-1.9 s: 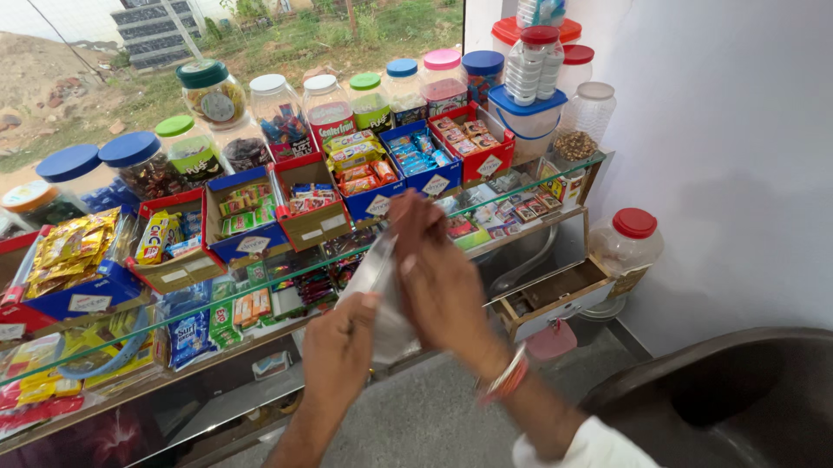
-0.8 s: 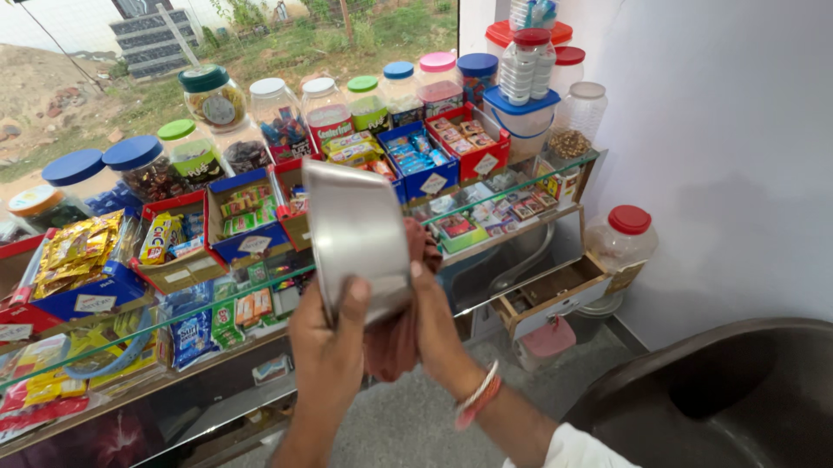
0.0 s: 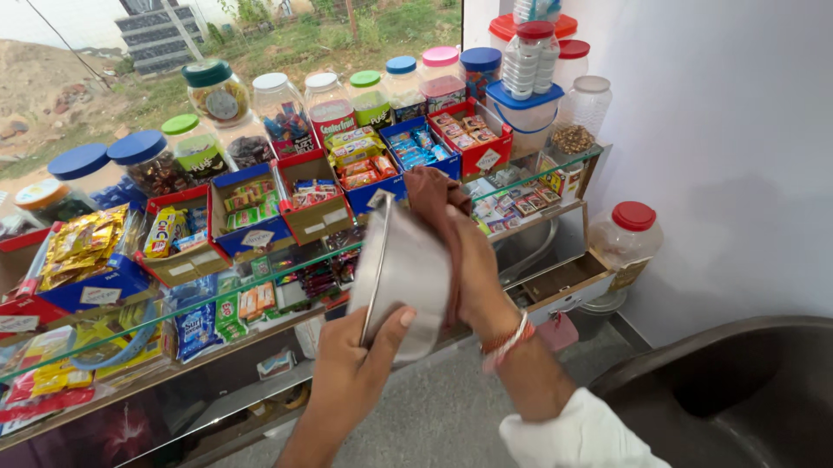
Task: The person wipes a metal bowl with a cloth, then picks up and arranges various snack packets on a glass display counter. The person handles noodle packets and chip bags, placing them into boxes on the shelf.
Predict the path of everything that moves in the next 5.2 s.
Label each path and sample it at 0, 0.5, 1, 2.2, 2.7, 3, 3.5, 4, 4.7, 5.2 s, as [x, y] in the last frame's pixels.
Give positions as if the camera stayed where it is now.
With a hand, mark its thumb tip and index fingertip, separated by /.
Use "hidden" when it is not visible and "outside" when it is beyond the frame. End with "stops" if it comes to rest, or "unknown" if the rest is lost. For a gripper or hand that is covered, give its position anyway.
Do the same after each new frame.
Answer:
steel bowl with spout: [404, 279] [343, 222] [401, 270] [390, 308] [403, 261] [371, 268] [358, 266] [387, 274] [381, 255] [364, 291]
reddish-brown cloth: [436, 214] [427, 312] [404, 356] [419, 300] [393, 332] [406, 312] [396, 307] [395, 327] [387, 330] [358, 252]
left hand: [407, 315]/[405, 321] [380, 306]/[373, 296] [355, 346]/[364, 338] [349, 293]/[349, 250] [371, 290]/[341, 240] [329, 269]/[314, 234] [306, 261]/[308, 252] [343, 288]/[336, 251] [367, 303]/[318, 252] [378, 290]/[328, 232]
right hand: [450, 210]/[422, 203] [444, 254]/[418, 256] [392, 384]/[392, 335] [444, 304]/[425, 299] [387, 367]/[374, 338] [416, 353]/[412, 342] [404, 346]/[400, 334] [405, 377]/[401, 357] [378, 324]/[387, 316] [399, 281]/[394, 254]

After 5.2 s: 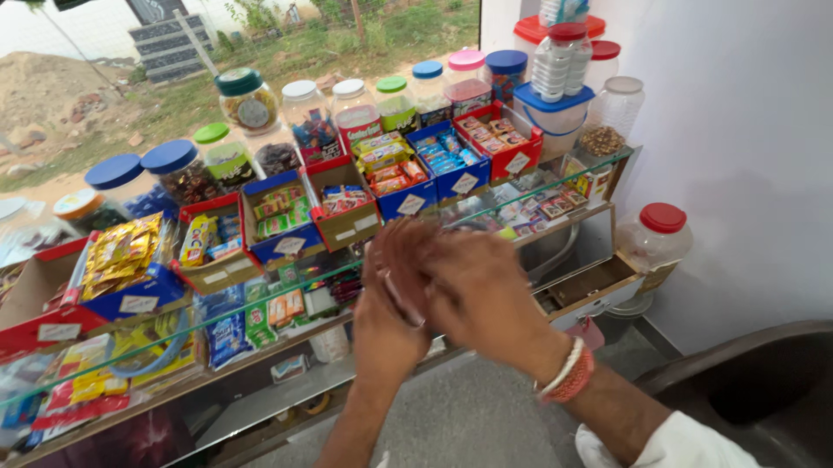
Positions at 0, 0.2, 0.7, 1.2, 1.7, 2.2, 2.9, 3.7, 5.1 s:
steel bowl with spout: [410, 296] [409, 298] [407, 303] [362, 256] [431, 281] [641, 361] outside hidden hidden
reddish-brown cloth: [406, 257] [412, 281] [486, 274] [418, 342] [489, 361] outside outside hidden hidden
left hand: [422, 296]/[375, 238] [437, 315]/[372, 239] [376, 324]/[351, 262] [349, 306]/[346, 287] [439, 333]/[435, 357] [602, 409]/[616, 426] outside unknown
right hand: [449, 287]/[441, 260] [413, 305]/[408, 267] [458, 228]/[426, 220] [396, 317]/[409, 266] [444, 327]/[457, 288] [672, 381]/[665, 360] outside unknown

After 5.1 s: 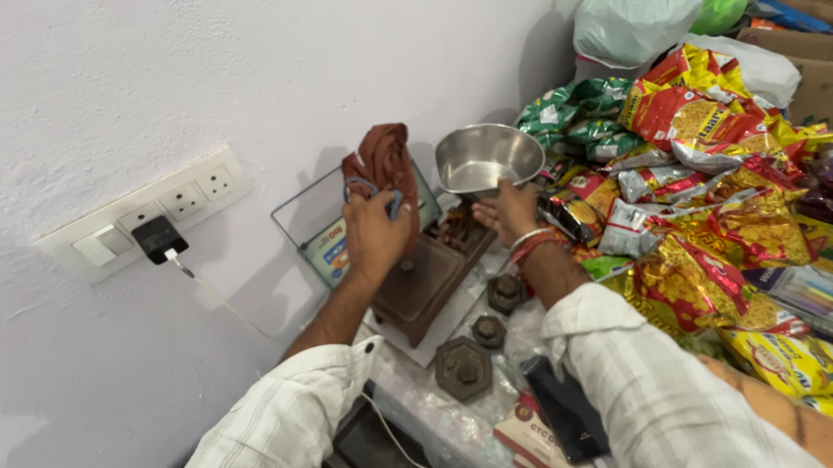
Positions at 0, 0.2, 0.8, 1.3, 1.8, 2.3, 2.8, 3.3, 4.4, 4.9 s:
reddish-brown cloth: [385, 175] [390, 187] [396, 332] [405, 375] [407, 399] [474, 431] [506, 467] outside outside outside
left hand: [406, 207]/[392, 194] [408, 212]/[397, 200] [350, 340]/[355, 317] [353, 411]/[354, 389] [372, 466]/[387, 453] outside outside outside outside outside
right hand: [500, 180]/[496, 186] [468, 189]/[473, 186] [378, 339]/[384, 304] [383, 412]/[400, 363] outside/[426, 434] outside outside outside outside outside

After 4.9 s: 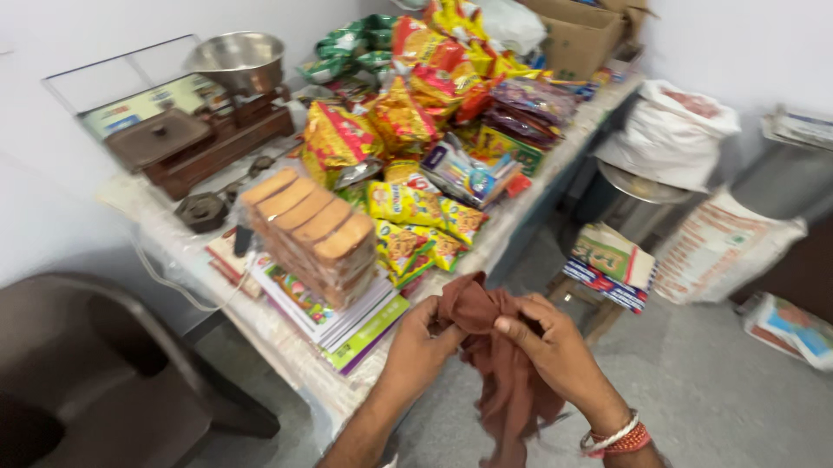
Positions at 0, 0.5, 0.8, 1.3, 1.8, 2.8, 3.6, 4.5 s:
reddish-brown cloth: [501, 358] [340, 386] outside outside outside outside stops
clear pack of rusks: [310, 234] [310, 234] [310, 234] [310, 234] [310, 234] [310, 234] [253, 207] [253, 207]
stack of thin books: [332, 312] [332, 312] [332, 312] [332, 312] [332, 312] [332, 312] [265, 279] [282, 271]
left hand: [470, 324]/[466, 310] [319, 425]/[328, 391] outside outside outside [273, 333]/[251, 325] [271, 304]/[249, 283] [274, 302]/[252, 289]
right hand: [503, 319]/[502, 316] [372, 382]/[354, 374] [257, 427]/[247, 424] outside outside [335, 291]/[336, 279] [328, 257]/[326, 238] [331, 258]/[326, 244]

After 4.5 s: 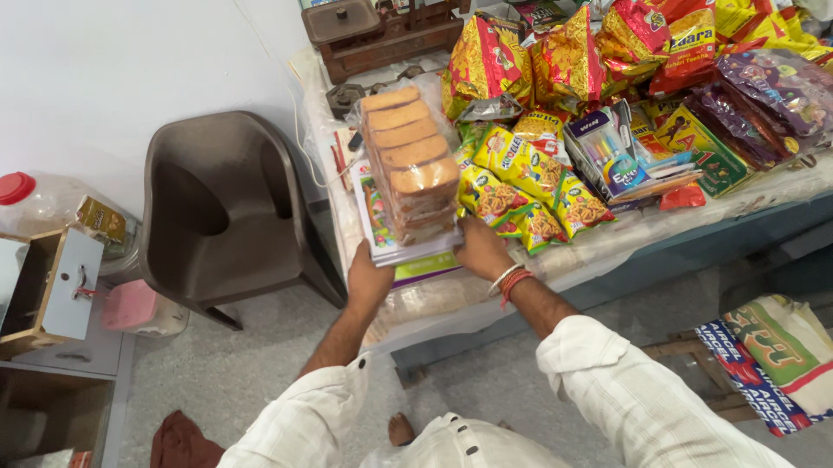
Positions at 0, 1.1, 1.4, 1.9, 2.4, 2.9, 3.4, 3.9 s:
clear pack of rusks: [407, 162] [411, 177] [394, 176] stops
stack of thin books: [406, 243] [410, 256] [403, 266] stops
yellow noodle snack packet: [518, 162] [518, 162] [518, 162] [518, 162] [514, 153] [527, 143] [556, 123] [569, 109]
yellow noodle snack packet: [487, 194] [487, 194] [487, 194] [487, 194] [491, 180] [483, 163] [497, 159] [519, 109]
left hand: [386, 266]/[373, 242] [390, 283]/[366, 263] [452, 307]/[439, 279] [502, 244]/[479, 209] [501, 199]/[460, 175] [502, 174]/[455, 171] [511, 161]/[487, 148] [546, 100]/[511, 109]
right hand: [457, 246]/[460, 229] [471, 257]/[472, 231] [485, 235]/[494, 202] [491, 199]/[501, 166] [521, 152]/[521, 131] [514, 144]/[518, 139] [530, 129]/[527, 109] [543, 80]/[533, 75]

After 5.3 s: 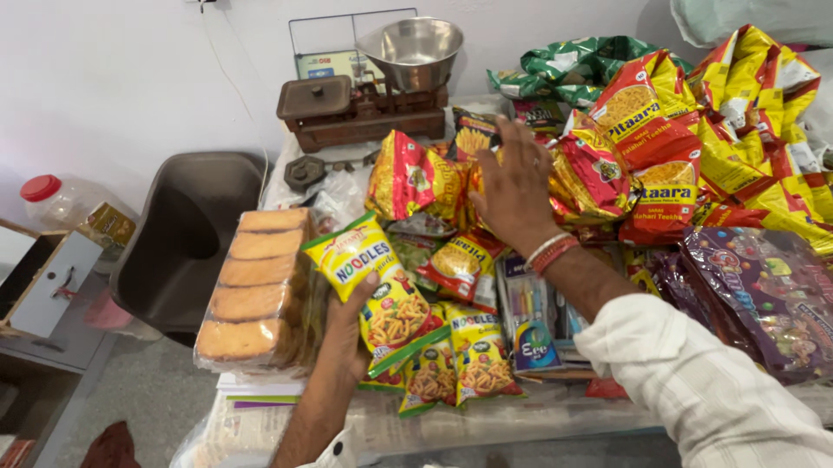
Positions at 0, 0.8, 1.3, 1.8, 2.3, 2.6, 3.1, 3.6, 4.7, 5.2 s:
yellow noodle snack packet: [375, 289] [390, 259] [386, 169] [392, 155] [428, 135] [464, 179] [424, 199] [396, 221] [412, 266] [210, 463]
yellow noodle snack packet: [397, 354] [422, 325] [417, 178] [427, 169] [471, 146] [515, 198] [474, 202] [443, 211] [458, 255] hidden
black fries snack packet: [474, 135] [474, 135] [473, 154] [463, 152] [442, 89] [490, 131] [449, 146] [423, 161] [438, 209] hidden
black fries snack packet: hidden hidden hidden hidden hidden hidden hidden hidden [676, 102] [196, 385]
strip of red and gold snack packets: [501, 185] [506, 204] [521, 194] [521, 194] [521, 194] [521, 194] [521, 194] [521, 194] [557, 190] [496, 380]
left hand: [375, 277]/[377, 266] [390, 249]/[382, 233] [374, 170]/[380, 167] [375, 155]/[380, 149] [408, 144]/[420, 132] [441, 186]/[465, 167] [392, 205]/[420, 185] [363, 224]/[392, 199] [385, 260]/[411, 239] [139, 406]/[213, 333]
right hand: [471, 197]/[477, 149] [441, 185]/[444, 173] [483, 141]/[491, 142] [478, 149]/[488, 150] [499, 80]/[514, 86] [544, 137]/[543, 135] [604, 249]/[607, 250] [576, 236]/[579, 238] [770, 54]/[776, 59] [327, 440]/[343, 429]

